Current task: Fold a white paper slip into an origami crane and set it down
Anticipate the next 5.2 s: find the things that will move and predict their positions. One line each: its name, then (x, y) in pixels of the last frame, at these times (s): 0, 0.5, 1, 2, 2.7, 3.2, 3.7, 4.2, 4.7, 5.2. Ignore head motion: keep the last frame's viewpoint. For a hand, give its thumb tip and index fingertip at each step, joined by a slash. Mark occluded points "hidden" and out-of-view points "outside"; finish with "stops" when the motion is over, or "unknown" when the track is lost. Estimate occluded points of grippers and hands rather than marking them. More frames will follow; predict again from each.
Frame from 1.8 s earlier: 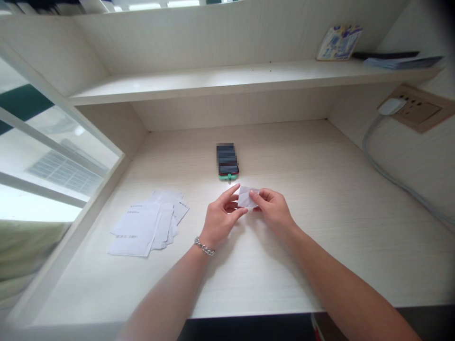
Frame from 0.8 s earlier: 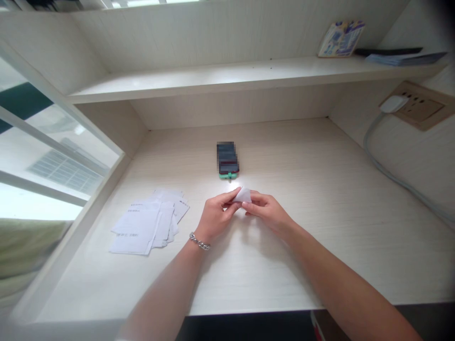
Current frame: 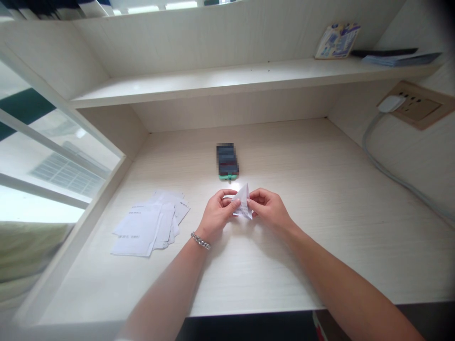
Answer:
left hand: (241, 201)/(238, 194) (248, 209)/(238, 198) (237, 199)/(238, 194) (238, 201)/(238, 193) (241, 200)/(241, 194) (240, 201)/(242, 195) (241, 204)/(243, 194) (245, 209)/(244, 196) (243, 205)/(243, 196) (242, 206)/(245, 207)
right hand: (246, 202)/(247, 201) (248, 199)/(249, 202) (241, 206)/(241, 202) (241, 206)/(238, 204) (245, 198)/(242, 202) (242, 204)/(239, 199) (242, 206)/(239, 199) (244, 203)/(240, 199) (244, 203)/(239, 199) (245, 203)/(241, 203)

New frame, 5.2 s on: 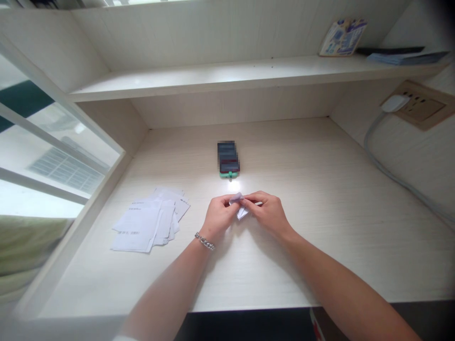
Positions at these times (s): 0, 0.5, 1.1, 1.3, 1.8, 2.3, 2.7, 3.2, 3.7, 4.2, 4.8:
folded white paper slip: (240, 205) (243, 208) (245, 208) (245, 208) (245, 208) (240, 205) (241, 203) (241, 204) (249, 197) (248, 199) (243, 205)
left hand: (243, 204)/(246, 205) (243, 210)/(247, 214) (243, 213)/(246, 217) (243, 213)/(246, 217) (244, 213)/(247, 216) (242, 201)/(243, 197) (241, 205)/(241, 190) (242, 208)/(243, 190) (239, 196)/(243, 189) (242, 200)/(247, 193) (242, 200)/(242, 198)
right hand: (245, 201)/(241, 200) (247, 200)/(242, 198) (250, 197)/(245, 198) (251, 196)/(245, 198) (250, 195)/(246, 198) (245, 202)/(241, 200) (247, 203)/(238, 196) (248, 205)/(240, 200) (251, 192)/(246, 195) (250, 194)/(245, 195) (246, 199)/(243, 202)

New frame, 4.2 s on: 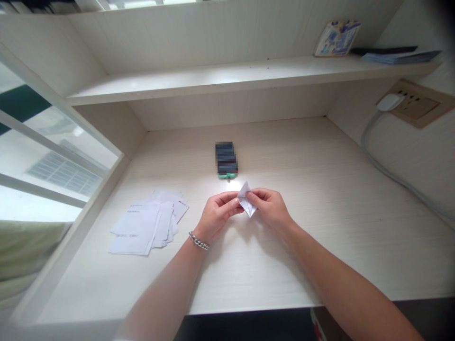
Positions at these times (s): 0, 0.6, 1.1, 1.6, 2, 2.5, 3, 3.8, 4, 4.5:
left hand: (240, 201)/(244, 194) (240, 200)/(240, 198) (233, 194)/(237, 194) (239, 200)/(242, 197) stops

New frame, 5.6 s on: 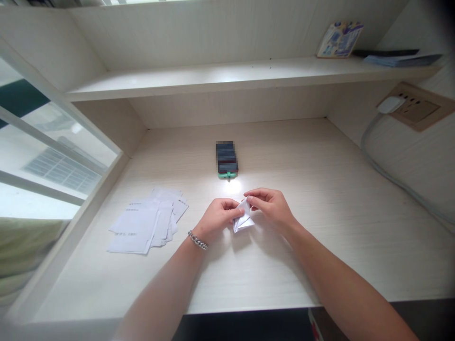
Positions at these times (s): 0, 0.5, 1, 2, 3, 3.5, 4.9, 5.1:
folded white paper slip: (243, 215) (244, 214) (243, 216) (246, 215) (246, 209) (245, 205) (242, 207) (240, 207)
left hand: (244, 212)/(245, 215) (245, 212)/(244, 214) (246, 209)/(245, 212) (247, 211)/(246, 213) (247, 210)/(248, 201) (244, 203)/(241, 192) (241, 203)/(241, 198) (241, 202)/(241, 198)

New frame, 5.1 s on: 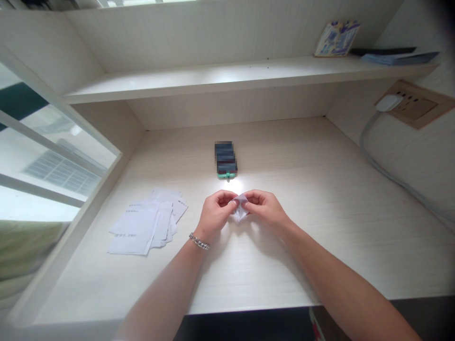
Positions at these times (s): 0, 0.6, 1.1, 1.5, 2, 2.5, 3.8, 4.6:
folded white paper slip: (240, 207) (240, 206) (242, 204) (243, 202) (246, 199) (245, 199) (239, 203) (241, 197)
left hand: (240, 202)/(240, 198) (240, 202)/(240, 200) (242, 202)/(240, 194) (244, 204)/(242, 195) (247, 204)/(240, 196) (246, 209)/(242, 195) (239, 201)/(236, 193) (245, 211)/(242, 200)
right hand: (242, 204)/(239, 200) (242, 205)/(240, 198) (243, 203)/(243, 198) (245, 200)/(246, 195) (247, 197)/(249, 191) (247, 197)/(249, 192) (244, 203)/(247, 201) (248, 196)/(254, 195)

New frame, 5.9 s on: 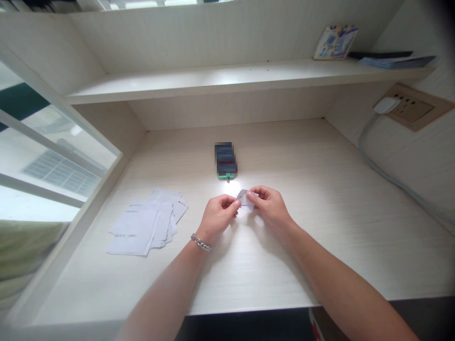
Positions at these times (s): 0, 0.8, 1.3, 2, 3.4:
left hand: (241, 203)/(241, 207) (227, 192)/(226, 194) (236, 199)/(235, 194) (240, 202)/(237, 194) (242, 205)/(239, 196)
right hand: (248, 193)/(249, 195) (251, 192)/(250, 192) (246, 202)/(243, 194) (246, 203)/(242, 199) (246, 201)/(243, 203)

